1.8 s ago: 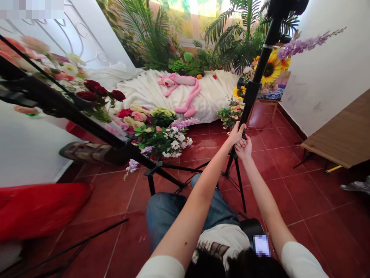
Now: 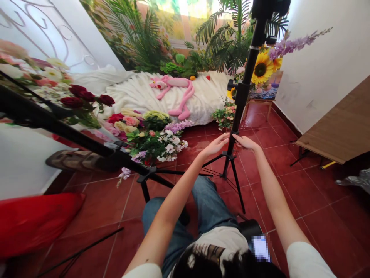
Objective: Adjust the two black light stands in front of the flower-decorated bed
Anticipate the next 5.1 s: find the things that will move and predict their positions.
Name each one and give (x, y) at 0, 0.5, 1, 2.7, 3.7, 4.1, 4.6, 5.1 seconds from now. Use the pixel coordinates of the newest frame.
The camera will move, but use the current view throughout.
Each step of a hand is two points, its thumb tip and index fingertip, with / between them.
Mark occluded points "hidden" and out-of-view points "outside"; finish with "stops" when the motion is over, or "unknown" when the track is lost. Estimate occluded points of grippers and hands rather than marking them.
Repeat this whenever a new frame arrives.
black light stand with dome reflector lamp: (81, 141) (81, 141) (68, 132) (65, 132) (67, 130) (61, 131) (86, 137) (92, 143)
left hand: (230, 139)/(232, 136) (110, 153)/(109, 157) (85, 138)/(106, 145) (87, 140)/(105, 144) (88, 139)/(109, 146) (109, 139)/(107, 144) (127, 150)/(116, 151) (125, 150)/(113, 152)
right hand: (231, 133)/(241, 144) (232, 134)/(243, 144) (186, 151)/(199, 157) unknown

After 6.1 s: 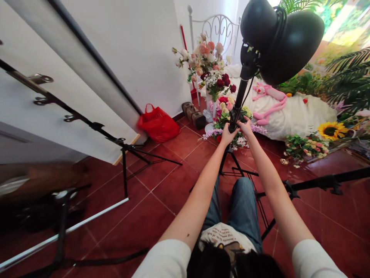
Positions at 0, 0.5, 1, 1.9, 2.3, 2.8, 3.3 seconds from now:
left hand: (238, 130)/(232, 127) (237, 130)/(232, 127) (237, 130)/(233, 126) (238, 130)/(232, 127) (238, 130)/(232, 128) (235, 134)/(230, 128) (314, 162)/(311, 158)
right hand: (236, 121)/(243, 116) (233, 120)/(237, 120) (241, 119)/(237, 120) (239, 118)/(238, 125) (246, 131)/(245, 134) (308, 180)/(305, 180) (337, 194)/(331, 191)

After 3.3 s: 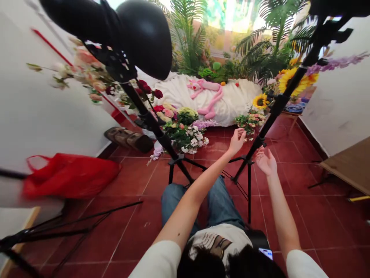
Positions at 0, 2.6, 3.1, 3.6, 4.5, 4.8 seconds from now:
black light stand with boxy LED studio light: (275, 112) (268, 122) (268, 122) stops
left hand: (245, 132)/(243, 130) (269, 133)/(266, 130) (271, 135)/(266, 132) (273, 133)/(266, 134) stops
right hand: (266, 148)/(262, 148) (261, 109)/(262, 111) (259, 115)/(262, 113) (262, 148)/(265, 145) (267, 138)/(265, 152) (264, 141)/(267, 152)

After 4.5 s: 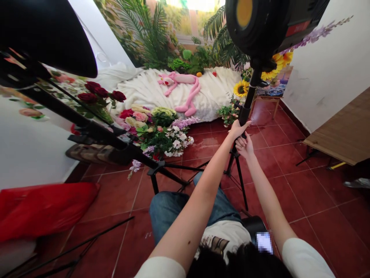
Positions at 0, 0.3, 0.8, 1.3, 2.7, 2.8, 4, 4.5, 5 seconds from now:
black light stand with boxy LED studio light: (245, 114) (244, 114) (244, 115) (244, 115) (238, 131) stops
black light stand with dome reflector lamp: (98, 133) (98, 133) (98, 133) (98, 133) (95, 134) (95, 134) (95, 134) (95, 134) (88, 133)
left hand: (253, 121)/(244, 127) (253, 122)/(246, 126) (253, 122)/(245, 126) (252, 122)/(246, 126) (126, 137)/(119, 141) (126, 138)/(120, 142) (128, 139)/(123, 141) (127, 139)/(126, 140) (129, 142)/(125, 140)
right hand: (246, 128)/(247, 143) (244, 131)/(250, 142) (240, 135)/(245, 137) (240, 134)/(245, 141) (214, 136)/(220, 145) (183, 138)/(192, 144) unknown

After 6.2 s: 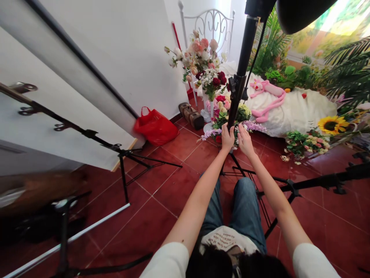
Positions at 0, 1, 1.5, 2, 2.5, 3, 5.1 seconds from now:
black light stand with boxy LED studio light: (335, 178) (335, 178) (335, 178) (335, 178) (335, 178) (335, 178) (355, 168)
black light stand with dome reflector lamp: (234, 110) (234, 115) (235, 114) (234, 114) (234, 114) (234, 114) (269, 122)
left hand: (232, 127)/(231, 125) (233, 127)/(231, 124) (233, 127)/(232, 124) (233, 127)/(231, 125) (233, 127)/(233, 124) (233, 127)/(230, 124) (344, 180)/(341, 173)
right hand: (238, 134)/(236, 125) (240, 132)/(233, 123) (237, 129)/(232, 124) (231, 123)/(231, 121) (238, 122)/(236, 121) (235, 119)/(239, 121) (334, 186)/(337, 193)

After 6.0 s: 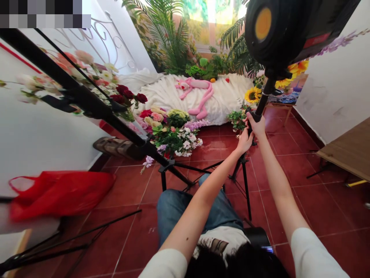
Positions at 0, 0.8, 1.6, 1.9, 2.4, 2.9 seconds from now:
black light stand with boxy LED studio light: (256, 118) (261, 106) stops
right hand: (246, 111)/(250, 110) (259, 95)/(260, 89) (251, 140)/(257, 150) (256, 137)/(255, 151) (251, 145)/(260, 149) (248, 142)/(254, 143)

